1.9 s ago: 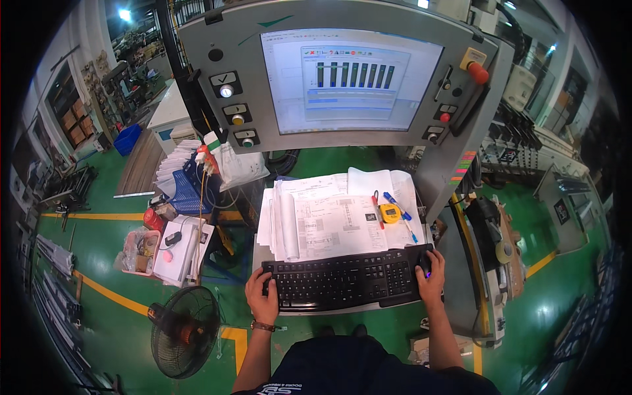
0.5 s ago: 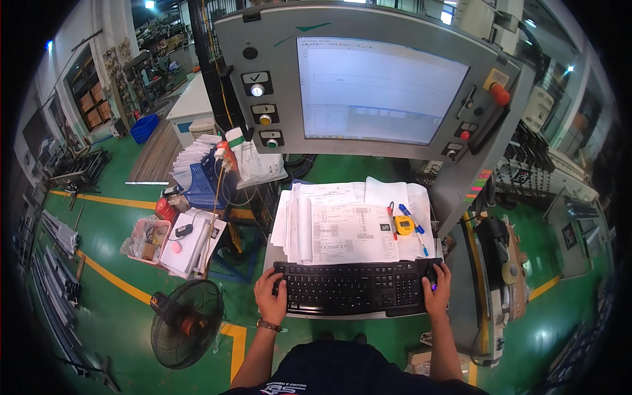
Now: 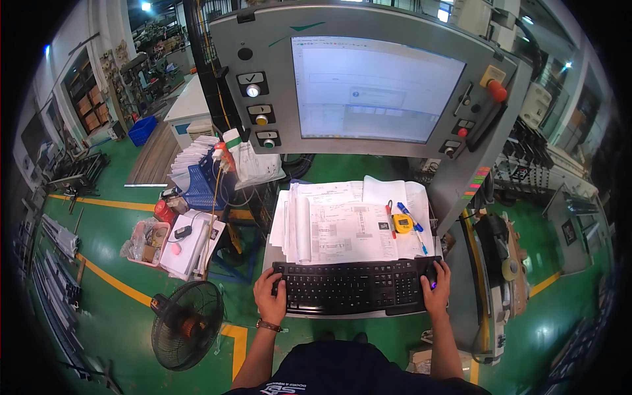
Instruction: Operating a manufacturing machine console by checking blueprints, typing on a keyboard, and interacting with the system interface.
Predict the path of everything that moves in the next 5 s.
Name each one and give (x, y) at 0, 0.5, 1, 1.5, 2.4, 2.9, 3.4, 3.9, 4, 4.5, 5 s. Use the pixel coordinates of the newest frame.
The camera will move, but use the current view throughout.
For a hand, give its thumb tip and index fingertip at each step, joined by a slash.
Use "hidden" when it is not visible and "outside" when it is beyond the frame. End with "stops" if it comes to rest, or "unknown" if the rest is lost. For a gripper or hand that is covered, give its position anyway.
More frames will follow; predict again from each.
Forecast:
left hand: (281, 283)/(279, 276) (281, 283)/(278, 276) (280, 283)/(277, 276) (271, 279)/(267, 273) (246, 264)/(240, 261) stops

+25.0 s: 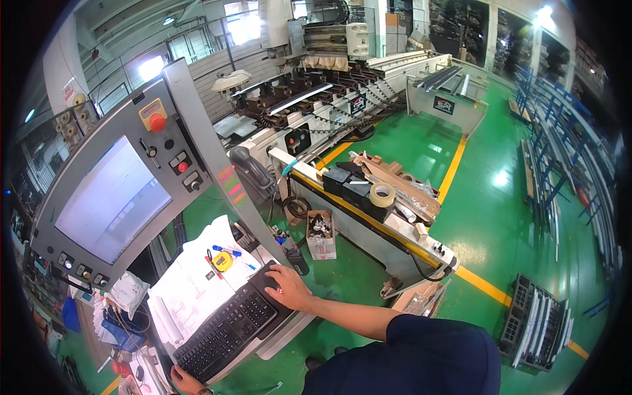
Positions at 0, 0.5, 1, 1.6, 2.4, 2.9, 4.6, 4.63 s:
left hand: (175, 366)/(172, 366) (173, 365)/(172, 366) (173, 368)/(173, 368) (173, 367)/(172, 367) (174, 366)/(174, 366) (172, 369)/(170, 369) (531, 310)/(532, 307) (533, 304)/(534, 302)

